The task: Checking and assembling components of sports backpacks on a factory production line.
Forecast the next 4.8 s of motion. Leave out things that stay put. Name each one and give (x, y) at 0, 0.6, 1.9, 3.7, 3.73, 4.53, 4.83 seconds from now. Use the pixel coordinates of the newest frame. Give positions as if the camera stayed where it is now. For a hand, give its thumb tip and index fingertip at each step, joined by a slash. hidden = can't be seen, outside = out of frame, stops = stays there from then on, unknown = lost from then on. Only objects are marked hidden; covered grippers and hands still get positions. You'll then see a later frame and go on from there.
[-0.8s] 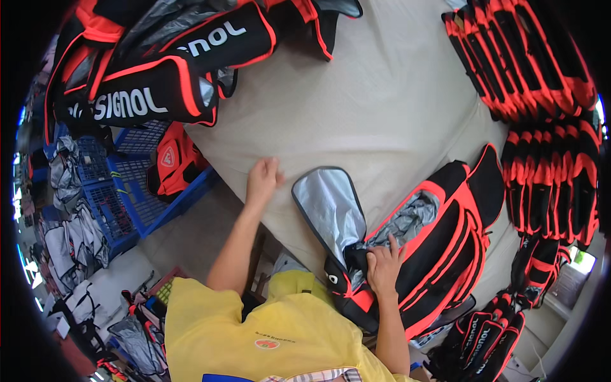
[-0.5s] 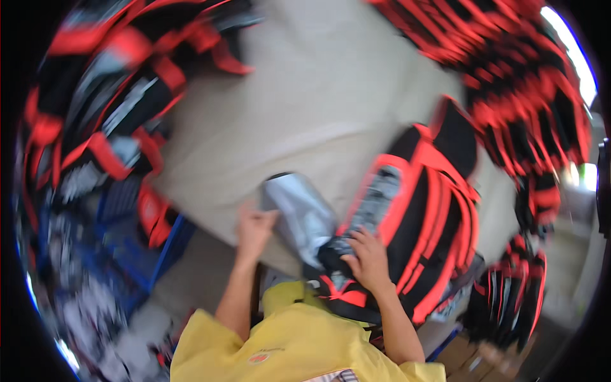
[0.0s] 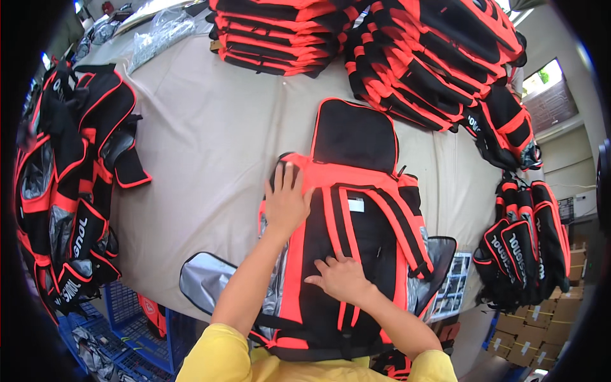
black and neon-red backpack with silver-lined flaps: (342, 250) (348, 238) (340, 238) (340, 259) (339, 260) (344, 253) (345, 253)
left hand: (307, 193)/(298, 174) (323, 196)/(320, 174) (301, 205)/(301, 186) (297, 196)/(301, 180) (296, 195)/(300, 180) (343, 224)/(358, 213) (344, 225)/(358, 213)
right hand: (311, 273)/(326, 252) (378, 201)/(380, 191) (374, 175)/(377, 176) (390, 220)/(388, 223) stops

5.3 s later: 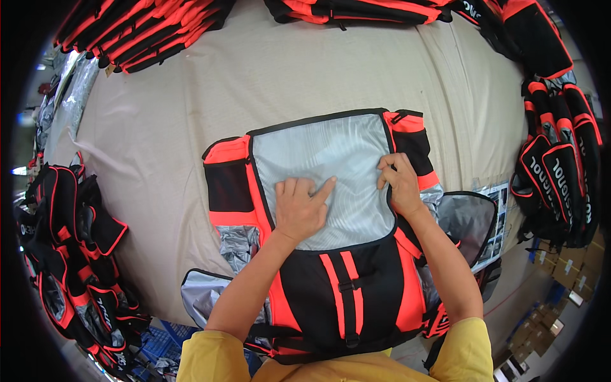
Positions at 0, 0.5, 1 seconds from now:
black and neon-red backpack with silver-lined flaps: (328, 239) (329, 238) (320, 227)
left hand: (320, 202)/(334, 181) (318, 200)/(331, 182) (282, 180)/(292, 160)
right hand: (383, 179)/(386, 182) (384, 177)/(384, 182) (344, 183)/(344, 174)

